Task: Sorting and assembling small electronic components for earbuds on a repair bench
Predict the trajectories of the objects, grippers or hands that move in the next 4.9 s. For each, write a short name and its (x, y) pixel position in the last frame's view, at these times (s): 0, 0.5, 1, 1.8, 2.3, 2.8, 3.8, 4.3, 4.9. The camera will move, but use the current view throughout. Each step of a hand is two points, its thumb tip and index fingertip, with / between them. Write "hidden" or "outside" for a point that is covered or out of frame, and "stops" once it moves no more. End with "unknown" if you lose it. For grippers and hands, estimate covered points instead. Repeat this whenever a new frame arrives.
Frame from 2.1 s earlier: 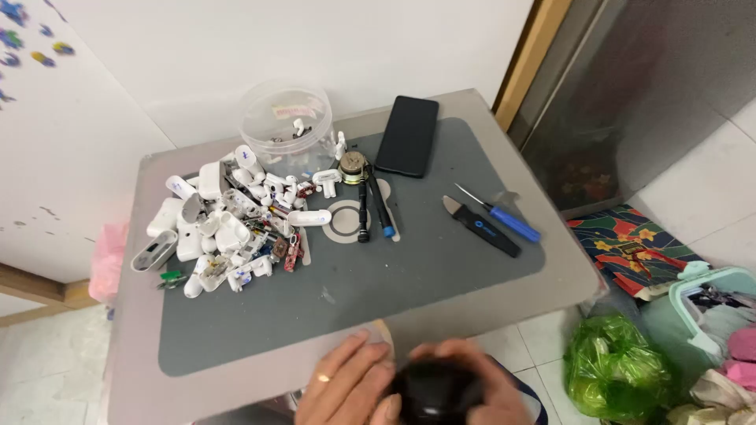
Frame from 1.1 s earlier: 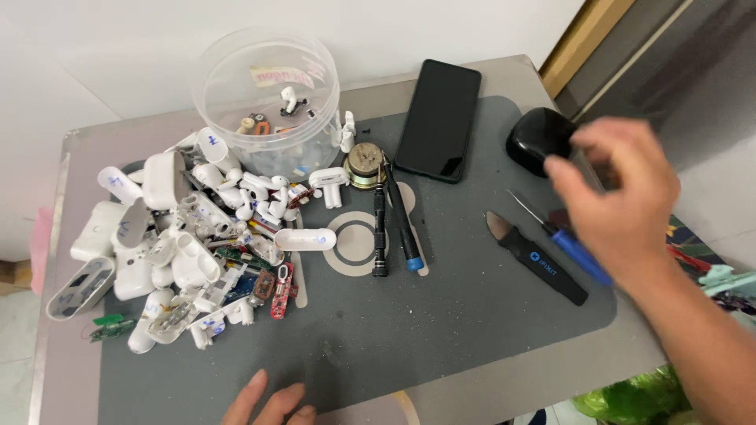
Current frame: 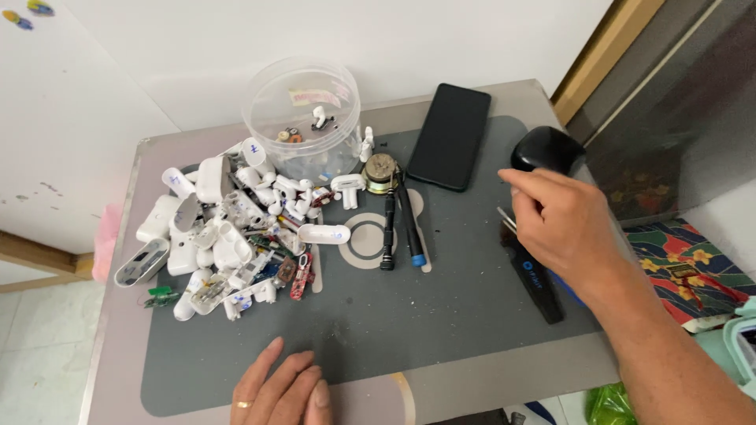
white earbud case shell: (257, 157) (257, 157) (257, 157) (257, 157) (257, 157) (257, 157) (257, 157) (245, 148) (342, 359)
left hand: (317, 381)/(322, 373) (314, 376)/(321, 369) (315, 378)/(325, 372) (338, 398)/(333, 389) outside unknown
right hand: (528, 193)/(499, 178) (519, 203)/(498, 183) (508, 209)/(484, 190) (425, 317)/(429, 321) (427, 324)/(426, 316) (438, 302)/(436, 297) (391, 338)/(419, 355) (394, 333)/(408, 346) (358, 372)/(346, 327)

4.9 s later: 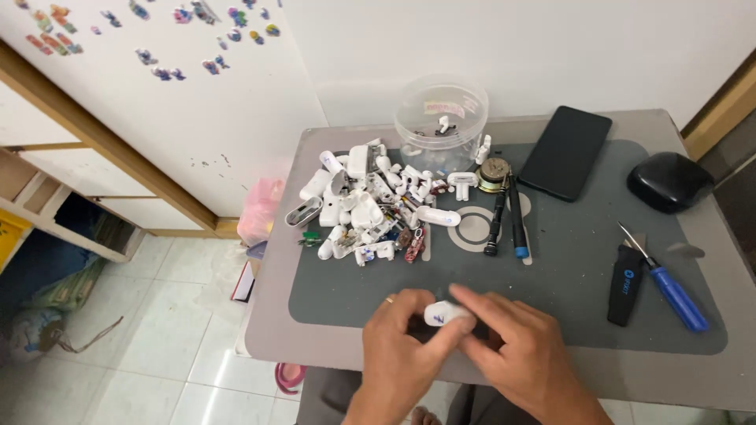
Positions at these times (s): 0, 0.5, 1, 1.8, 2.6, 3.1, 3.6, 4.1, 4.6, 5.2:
white earbud case shell: (448, 315) (515, 300) (520, 293) (519, 282) (529, 297) (529, 298) (531, 293) (534, 292) (534, 298) (538, 292)
white T-shaped case insert: (462, 183) (462, 183) (443, 218) (405, 289) (426, 288) (426, 288) (426, 288) (426, 288) (426, 288) (459, 316)
circuit board with copper coil: (439, 187) (439, 187) (439, 187) (439, 187) (446, 190) (436, 163) (431, 170) (425, 180) (390, 309) (409, 305)
left hand: (464, 318)/(440, 308) (431, 253)/(428, 237) (470, 200)/(476, 171) (422, 281)/(413, 262) (432, 196)/(439, 196) (434, 160)/(435, 143) (428, 178)/(426, 141) (420, 180)/(415, 144) (387, 285)/(391, 274) (464, 320)/(466, 298)
right hand: (460, 329)/(459, 286) (499, 314)/(508, 286) (508, 306)/(520, 283) (509, 301)/(511, 278) (533, 312)/(530, 306) (533, 312)/(528, 305) (534, 310)/(530, 297) (537, 308)/(534, 296) (537, 310)/(539, 300) (544, 307)/(546, 283)

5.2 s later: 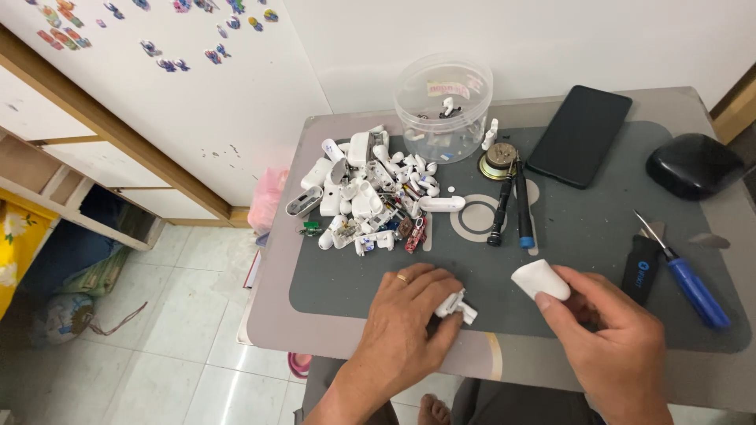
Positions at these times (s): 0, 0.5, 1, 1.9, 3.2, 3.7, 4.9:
left hand: (458, 311)/(461, 288) (428, 269)/(425, 248) (417, 174)/(419, 175) (419, 159)/(412, 170) (388, 161)/(412, 166) (407, 169)/(430, 172) (491, 128)/(500, 128)
right hand: (546, 299)/(548, 273) (555, 290)/(554, 265) (548, 288)/(555, 264) (550, 288)/(555, 267) (552, 290)/(558, 266) (553, 290)/(558, 268) (558, 287)/(556, 269)

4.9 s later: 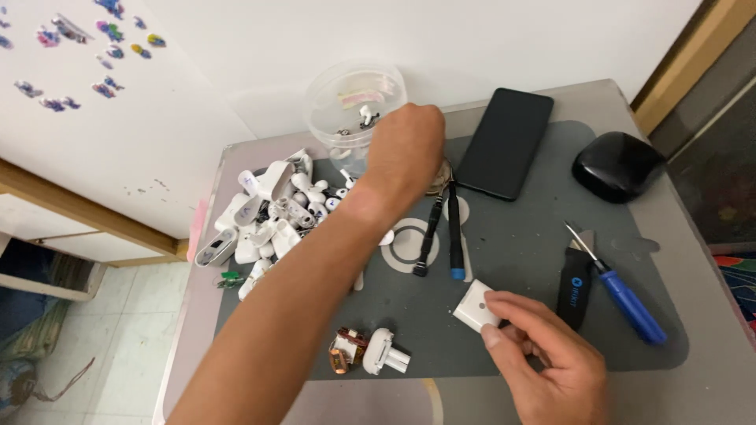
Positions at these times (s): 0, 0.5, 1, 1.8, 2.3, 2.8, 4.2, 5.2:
small white plastic case frame: hidden (396, 132) (288, 341) hidden hidden hidden (290, 331) (290, 331)
small round metal speaker: (441, 178) (441, 178) (441, 178) (432, 188) (428, 194) (429, 197) (427, 195) (440, 193)
slim black precision screwdriver: (429, 236) (429, 236) (429, 236) (429, 236) (429, 236) (429, 236) (438, 230) (446, 225)
black screwdriver with blue cap: (455, 233) (455, 233) (455, 233) (455, 233) (455, 233) (465, 230) (474, 247) (479, 279)
left hand: (414, 146)/(424, 145) (380, 131)/(393, 143) (271, 350)/(280, 328) (446, 176)/(442, 155) (431, 183)/(440, 157) (408, 189)/(425, 163) (449, 242)/(425, 213) (432, 204)/(436, 182)
right hand: (490, 327)/(486, 307) (486, 329)/(481, 304) (464, 231)/(477, 210) (484, 231)/(493, 218) (491, 231)/(499, 218) (473, 248)/(480, 227) (482, 253)/(479, 236) (441, 266)/(449, 231)

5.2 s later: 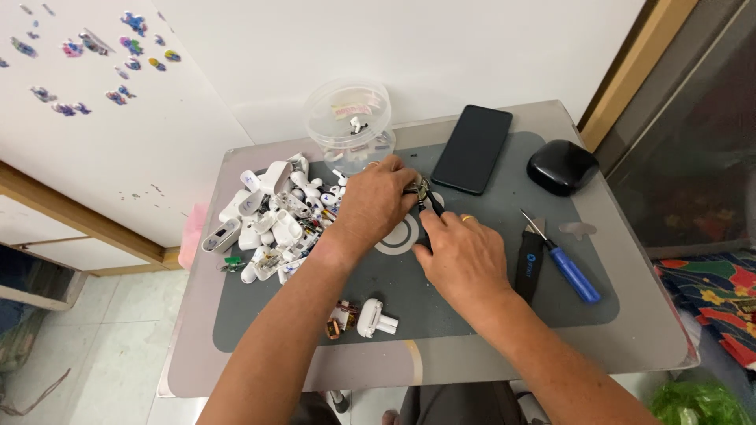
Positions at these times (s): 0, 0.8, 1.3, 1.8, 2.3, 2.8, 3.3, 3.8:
slim black precision screwdriver: (423, 209) (457, 197) (458, 196) (423, 203) (411, 239) (416, 235) stops
black screwdriver with blue cap: (436, 205) (436, 205) (436, 205) (430, 205) (426, 204) (439, 209) (457, 199) (459, 199)
left hand: (412, 197)/(415, 179) (411, 175)/(408, 183) (390, 157)/(403, 156) (416, 196)/(417, 213) (414, 205)/(406, 206) (414, 202)/(403, 188) (403, 182)/(416, 162) (400, 161)/(400, 171)
right hand: (419, 248)/(426, 218) (468, 202)/(460, 190) (473, 204)/(466, 192) (442, 214)/(439, 200) (443, 213)/(443, 209) (439, 222)/(448, 208) (452, 217)/(456, 210) (455, 218)/(457, 204)

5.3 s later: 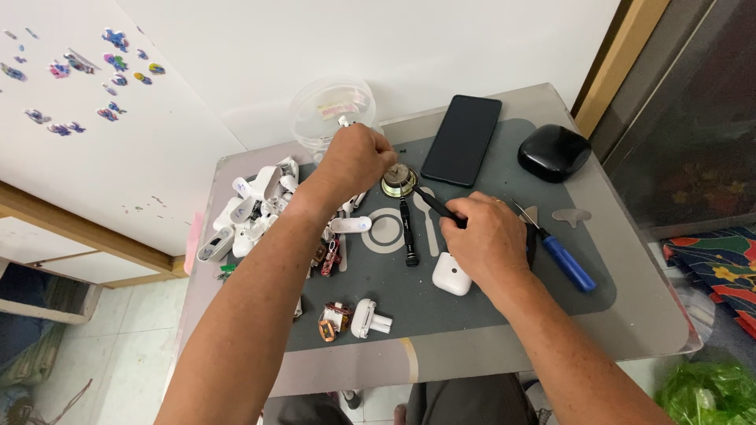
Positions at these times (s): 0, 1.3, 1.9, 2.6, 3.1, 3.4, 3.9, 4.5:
left hand: (389, 158)/(395, 160) (388, 170)/(389, 168) (393, 162)/(396, 160) (378, 156)/(381, 158) (370, 171)/(379, 170) (384, 188)/(394, 177) (387, 179)/(385, 188) (380, 166)/(385, 175)

